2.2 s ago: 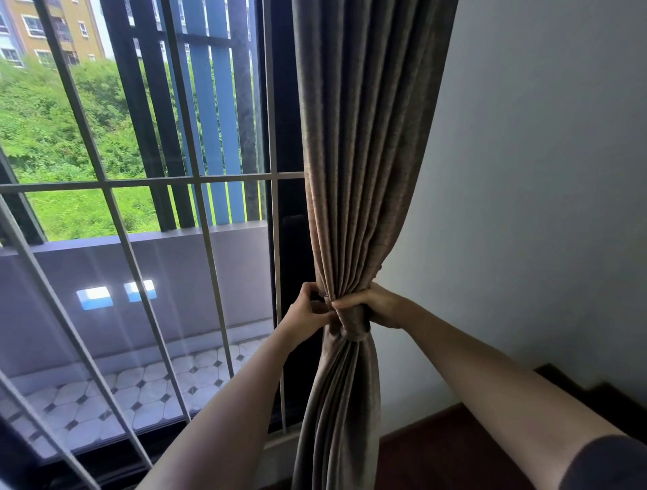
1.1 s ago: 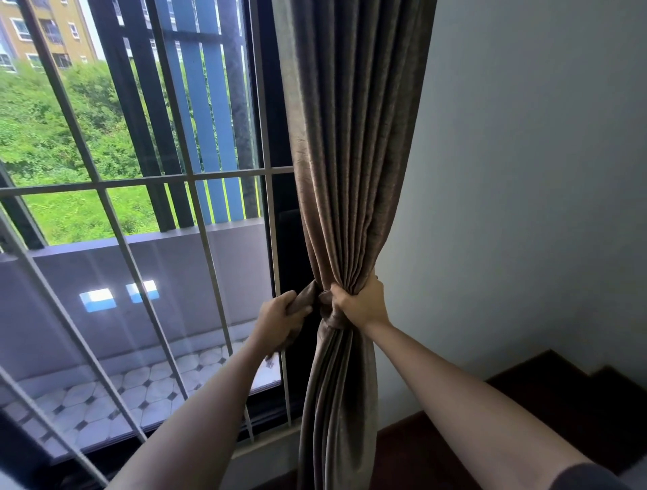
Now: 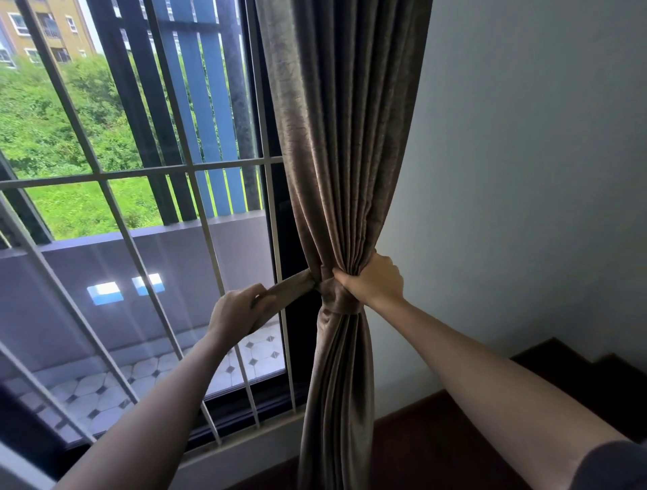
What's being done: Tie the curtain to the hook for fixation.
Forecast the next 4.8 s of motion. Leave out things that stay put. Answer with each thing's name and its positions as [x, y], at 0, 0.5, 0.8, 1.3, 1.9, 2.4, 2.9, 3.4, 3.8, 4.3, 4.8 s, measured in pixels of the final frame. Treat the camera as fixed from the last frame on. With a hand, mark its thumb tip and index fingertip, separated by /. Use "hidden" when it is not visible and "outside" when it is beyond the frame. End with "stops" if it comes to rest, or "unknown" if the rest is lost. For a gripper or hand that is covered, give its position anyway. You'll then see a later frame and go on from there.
brown pleated curtain: [341, 207] [334, 209] [332, 208] [333, 202] [331, 213] [333, 207] [316, 208] [304, 210] [312, 209] [322, 205] [327, 206]
brown fabric tieback strap: [308, 284] [327, 294] [333, 286] [337, 289] [338, 288] [340, 286] [334, 302] [333, 299] [342, 296] [350, 290] [354, 284]
left hand: [272, 294]/[265, 298] [332, 331]/[326, 336] [357, 320]/[355, 317] [340, 307]/[317, 289] [345, 301]/[327, 286] [348, 299]/[316, 279] [353, 268]/[315, 259] [322, 260]/[319, 263] [329, 264]/[326, 282] [338, 258]/[331, 275] [341, 256]/[335, 268]
right hand: [332, 266]/[353, 256] [324, 266]/[342, 259] [323, 265]/[339, 262] [324, 263]/[336, 256] [355, 330]/[346, 267] [370, 299]/[354, 264] [351, 312]/[335, 298] [360, 300]/[360, 299] [371, 282]/[366, 280] [373, 271]/[374, 270] [379, 263]/[379, 264]

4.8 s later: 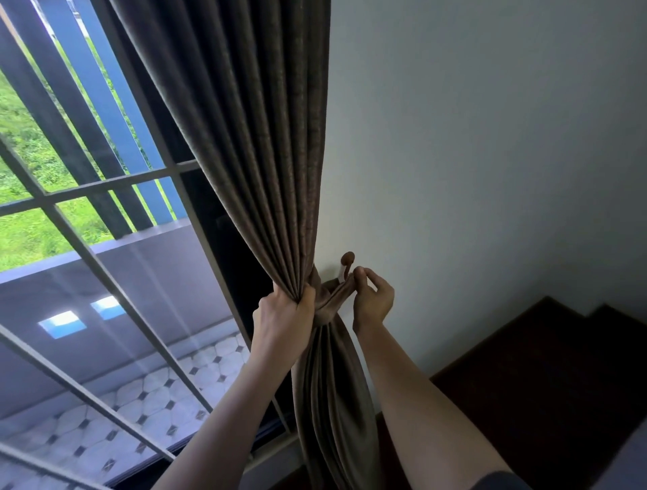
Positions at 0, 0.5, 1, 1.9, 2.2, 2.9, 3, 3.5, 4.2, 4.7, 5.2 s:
brown pleated curtain: [275, 217] [278, 215] [283, 216] [297, 226] [289, 220] [284, 237] [285, 233] [290, 233] [294, 239] [292, 243] [298, 248]
brown fabric tieback strap: [330, 301] [331, 298] [338, 295] [314, 313] stops
left hand: [303, 283]/[298, 298] [306, 281]/[299, 291] [310, 275]/[300, 281] [321, 352]/[297, 328] [304, 351]/[296, 337] [289, 378]/[286, 370] [291, 380]/[288, 376] [263, 388]/[267, 386] [311, 380]/[300, 368] [267, 387]/[269, 385] [300, 371]/[284, 381]
right hand: [357, 271]/[358, 270] [357, 267]/[359, 268] [357, 271]/[356, 275] [332, 348]/[333, 328] [330, 353]/[329, 358] [332, 370]/[333, 349] [334, 369]/[332, 339] [346, 358]/[345, 347] [335, 365]/[338, 354] [348, 327]/[337, 318] [348, 331]/[352, 330]

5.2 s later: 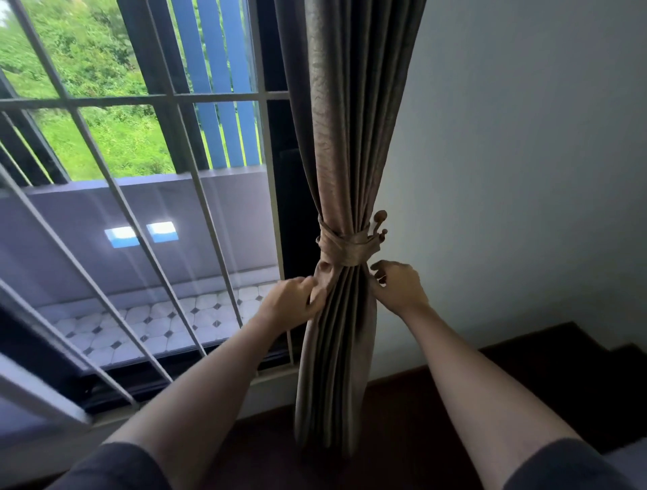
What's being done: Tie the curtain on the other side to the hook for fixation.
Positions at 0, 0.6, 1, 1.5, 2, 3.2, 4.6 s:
brown pleated curtain: [346, 182] [314, 145] hidden hidden hidden hidden hidden
left hand: [322, 287]/[307, 295] [53, 236]/[60, 214] outside outside unknown
right hand: [368, 271]/[371, 272] [97, 238]/[107, 230] outside outside unknown

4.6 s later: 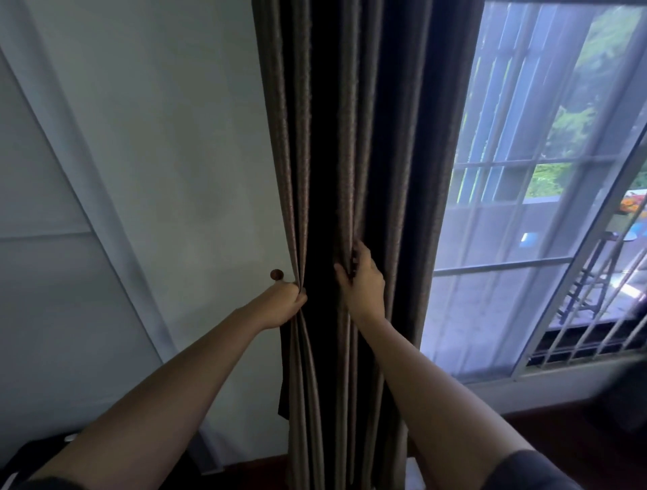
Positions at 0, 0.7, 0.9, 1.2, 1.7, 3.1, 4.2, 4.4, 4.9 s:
brown pleated curtain: [359, 227] [366, 230] [364, 231] [358, 231] [360, 228] [361, 223] [351, 218] [341, 215] [342, 217]
left hand: [304, 289]/[295, 305] [330, 296]/[305, 307] [325, 294]/[304, 309] [312, 294]/[295, 310] [319, 295]/[304, 309] [329, 289]/[312, 305] [332, 296]/[316, 310] [335, 292]/[320, 307] [351, 293]/[333, 308]
right hand: [338, 266]/[352, 244] [321, 342]/[316, 327] [323, 335]/[322, 321] [350, 255]/[375, 229] [335, 335]/[330, 324] [342, 336]/[336, 321] [394, 281]/[393, 269] [365, 319]/[360, 313] [339, 337]/[328, 331]

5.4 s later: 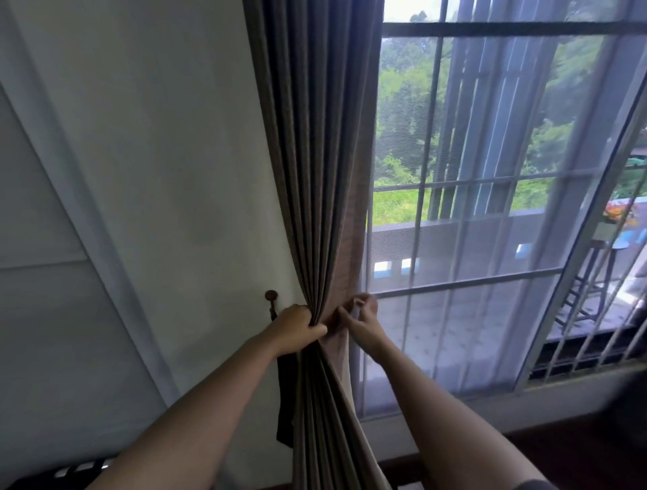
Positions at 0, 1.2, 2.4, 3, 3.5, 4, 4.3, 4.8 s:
brown pleated curtain: [326, 232] [321, 236] [326, 237] [328, 236] [325, 241] [326, 236] [313, 240] [242, 242]
left hand: [324, 326]/[308, 333] [307, 321]/[299, 327] [316, 305]/[307, 319] [328, 304]/[320, 317] [355, 311]/[338, 307] [358, 303]/[329, 300] [332, 295]/[313, 303] [267, 296]/[251, 305]
right hand: [337, 313]/[349, 301] [329, 308]/[332, 303] [347, 322]/[334, 324] [323, 354]/[323, 318] [309, 351]/[322, 314] [312, 353]/[313, 325] [310, 361]/[308, 319] [305, 344]/[307, 328]

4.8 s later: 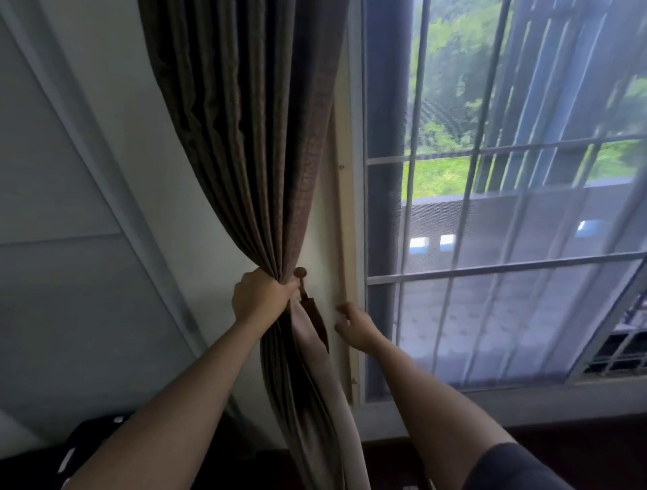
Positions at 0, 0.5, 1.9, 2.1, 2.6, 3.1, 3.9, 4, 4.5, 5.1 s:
brown pleated curtain: [269, 217] [252, 230] [352, 213] [357, 211] [360, 210] [364, 210] [366, 210] [366, 210] [369, 210] [372, 227]
brown fabric tieback strap: [316, 325] [315, 344] [408, 308] [421, 344] [363, 328] [367, 309] [369, 295] [366, 297] [355, 306] [359, 332]
left hand: [295, 276]/[278, 284] [277, 276]/[258, 290] [369, 256]/[354, 264] [371, 255]/[357, 260] [376, 254]/[365, 259] [379, 253]/[366, 256] [378, 248]/[367, 254] [379, 248]/[368, 255] [387, 252]/[371, 256] [345, 320]/[346, 308]
right hand: [334, 326]/[338, 308] [306, 317]/[321, 302] [413, 312]/[420, 316] [401, 323]/[406, 330] [353, 330]/[388, 300] [343, 320]/[368, 297] [353, 295]/[384, 285] [348, 294]/[380, 287] [356, 289]/[369, 292] [368, 299]/[379, 307]

